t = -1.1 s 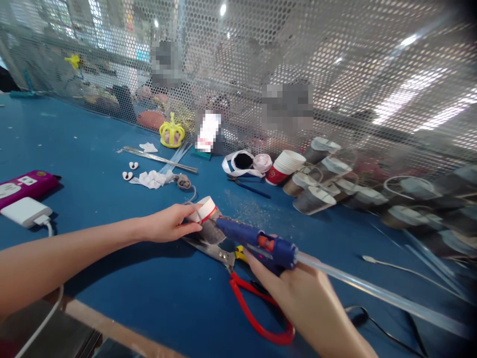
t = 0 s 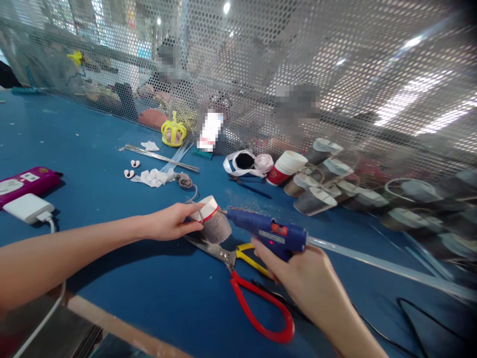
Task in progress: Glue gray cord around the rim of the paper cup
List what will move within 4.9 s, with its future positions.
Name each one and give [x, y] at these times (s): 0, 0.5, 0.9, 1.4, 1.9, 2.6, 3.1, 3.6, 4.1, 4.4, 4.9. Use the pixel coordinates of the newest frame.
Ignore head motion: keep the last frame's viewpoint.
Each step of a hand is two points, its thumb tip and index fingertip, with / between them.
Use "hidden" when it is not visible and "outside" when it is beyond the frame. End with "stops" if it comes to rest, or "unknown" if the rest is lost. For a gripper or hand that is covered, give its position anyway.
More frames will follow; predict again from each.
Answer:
cord-wrapped paper cup: [214, 221] [212, 217] [214, 221] [214, 222] [215, 223] [217, 227] [218, 229] [221, 243] [224, 246] stops
blue hot glue gun: [271, 233] [256, 245] [272, 228] [275, 216] [261, 200] [265, 211] stops
gray cord: [197, 191] [197, 191] [197, 191] [197, 191] [197, 191] [195, 192] [235, 200] [237, 210] [202, 200] stops
left hand: [202, 226]/[214, 213] [203, 226]/[196, 230] [203, 228]/[213, 213] [202, 227]/[210, 217] [204, 232]/[214, 221] [204, 231]/[207, 228] [208, 232]/[222, 215] [210, 242]/[226, 229] [210, 245]/[223, 233] [210, 245]/[223, 232] [210, 251]/[219, 248]
right hand: [257, 237]/[268, 261] [249, 249]/[243, 255] [256, 234]/[271, 263] [256, 223]/[261, 239] [259, 201]/[264, 215] [198, 202]/[197, 210] [251, 196]/[251, 194] [256, 209]/[253, 207] [246, 213]/[244, 208] [239, 216]/[239, 213] [236, 216]/[232, 216]

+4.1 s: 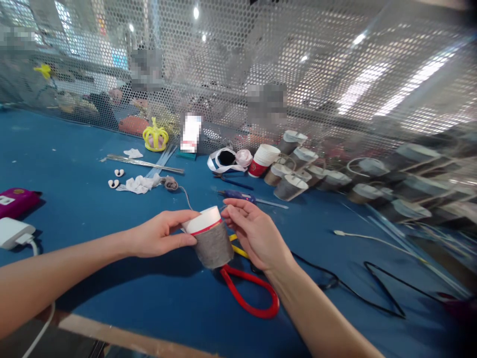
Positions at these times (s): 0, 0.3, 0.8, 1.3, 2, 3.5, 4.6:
cord-wrapped paper cup: [210, 239] [210, 237] [211, 240] [205, 241] [206, 236] [211, 235] [201, 216]
blue hot glue gun: [238, 196] [238, 196] [238, 196] [238, 196] [238, 196] hidden [258, 196]
gray cord: [188, 200] [188, 199] [188, 200] [187, 199] [186, 198] [193, 195] [182, 192]
left hand: [196, 240]/[209, 228] [196, 240]/[208, 227] [198, 246]/[206, 241] [211, 246]/[206, 241] [207, 245]/[204, 242] [205, 237]/[206, 241] [196, 220]/[194, 228]
right hand: [227, 206]/[226, 202] [221, 210]/[222, 207] [220, 210]/[217, 211] [213, 214]/[208, 213] [219, 215]/[216, 211] [185, 176]/[180, 172] [245, 207]/[248, 210]

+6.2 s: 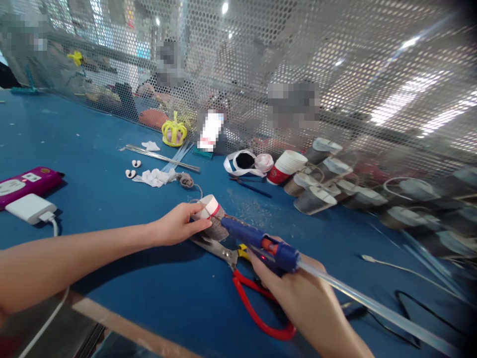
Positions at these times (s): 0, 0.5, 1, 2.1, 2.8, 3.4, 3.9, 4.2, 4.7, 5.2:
blue hot glue gun: [265, 246] [262, 247] [262, 246] [275, 234] [276, 230] [277, 232] [276, 230] [275, 232] [266, 246] [273, 228]
right hand: [259, 248]/[249, 247] [255, 251]/[247, 249] [261, 249]/[249, 249] [263, 242]/[254, 254] [263, 238]/[266, 257] [259, 241]/[267, 259] [257, 238]/[271, 261] [261, 239]/[261, 254] [260, 249]/[251, 256] [256, 236]/[273, 263]

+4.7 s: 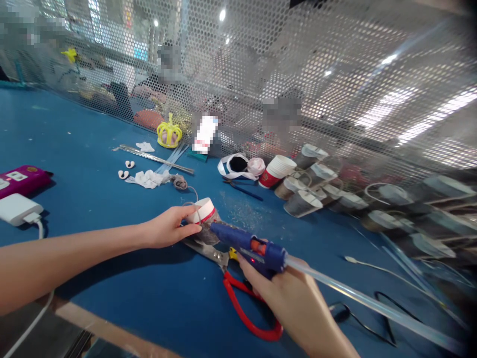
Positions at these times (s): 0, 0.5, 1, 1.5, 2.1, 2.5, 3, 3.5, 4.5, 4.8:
cord-wrapped paper cup: [207, 220] [209, 223] [205, 215] [201, 204] [202, 204] [213, 238] [212, 237] [213, 242] [215, 242] [214, 229]
blue hot glue gun: [253, 247] [261, 229] [299, 206] [284, 219] stops
red and yellow scissors: [231, 272] [231, 272] [231, 272] [229, 273] [269, 256] [274, 258] stops
gray cord: [195, 192] [195, 192] [195, 192] [195, 192] [195, 192] [197, 198] [214, 200] [216, 200] [199, 201] [194, 194]
left hand: [202, 226]/[203, 230] [201, 228]/[205, 226] [198, 219]/[203, 206] [195, 208]/[200, 193] [195, 206]/[201, 191] [203, 238]/[212, 216] [207, 236]/[217, 213] [207, 242]/[219, 225] [207, 242]/[220, 227] [206, 231]/[213, 221]
right hand: [249, 251]/[241, 257] [246, 237]/[262, 264] [291, 206]/[290, 217] [226, 238]/[231, 229] [256, 240]/[253, 237] [192, 221]/[204, 221] [236, 213]/[243, 224] [242, 218]/[236, 214] [229, 221]/[231, 224] [236, 211]/[216, 220]

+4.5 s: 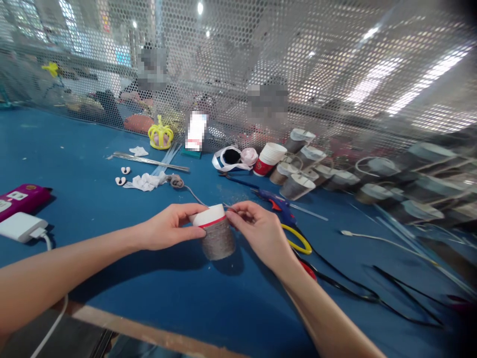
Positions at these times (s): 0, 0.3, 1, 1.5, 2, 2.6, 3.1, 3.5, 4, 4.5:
cord-wrapped paper cup: [215, 233] [213, 221] [211, 219] [207, 217] [208, 218] [207, 222] [212, 238] [211, 251] [212, 245] [208, 228]
gray cord: [196, 197] [190, 191] [190, 191] [190, 192] [190, 191] [190, 191] [190, 191] [205, 200] [191, 194] [191, 194]
left hand: [206, 233]/[218, 219] [205, 224]/[212, 214] [202, 224]/[207, 219] [189, 187]/[186, 199] [203, 226]/[207, 221] [200, 226]/[210, 223] [201, 240]/[213, 237] [205, 251]/[213, 247] [210, 244]/[217, 244] [203, 229]/[207, 229]
right hand: [226, 212]/[229, 215] [231, 201]/[214, 213] [220, 211]/[207, 214] [208, 226]/[213, 205] [206, 228]/[209, 209] [208, 225]/[210, 208] [218, 222]/[207, 217] [222, 208]/[215, 208] [203, 185]/[197, 184] [272, 197]/[272, 192]

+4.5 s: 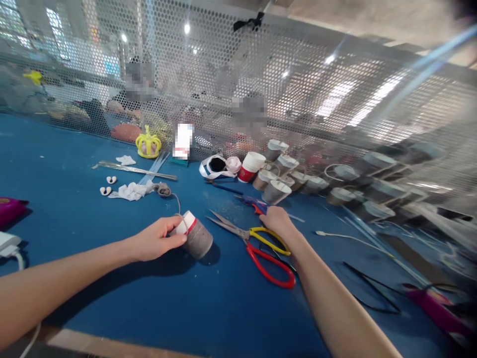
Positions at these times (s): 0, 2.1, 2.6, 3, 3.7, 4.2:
blue hot glue gun: [259, 207] [245, 240] [244, 243] [247, 233] [245, 232] [235, 253]
right hand: [255, 202]/[255, 198] [238, 253]/[228, 256] [241, 258]/[232, 253] [236, 253]/[238, 262] [233, 241]/[241, 262] [227, 254]/[228, 260]

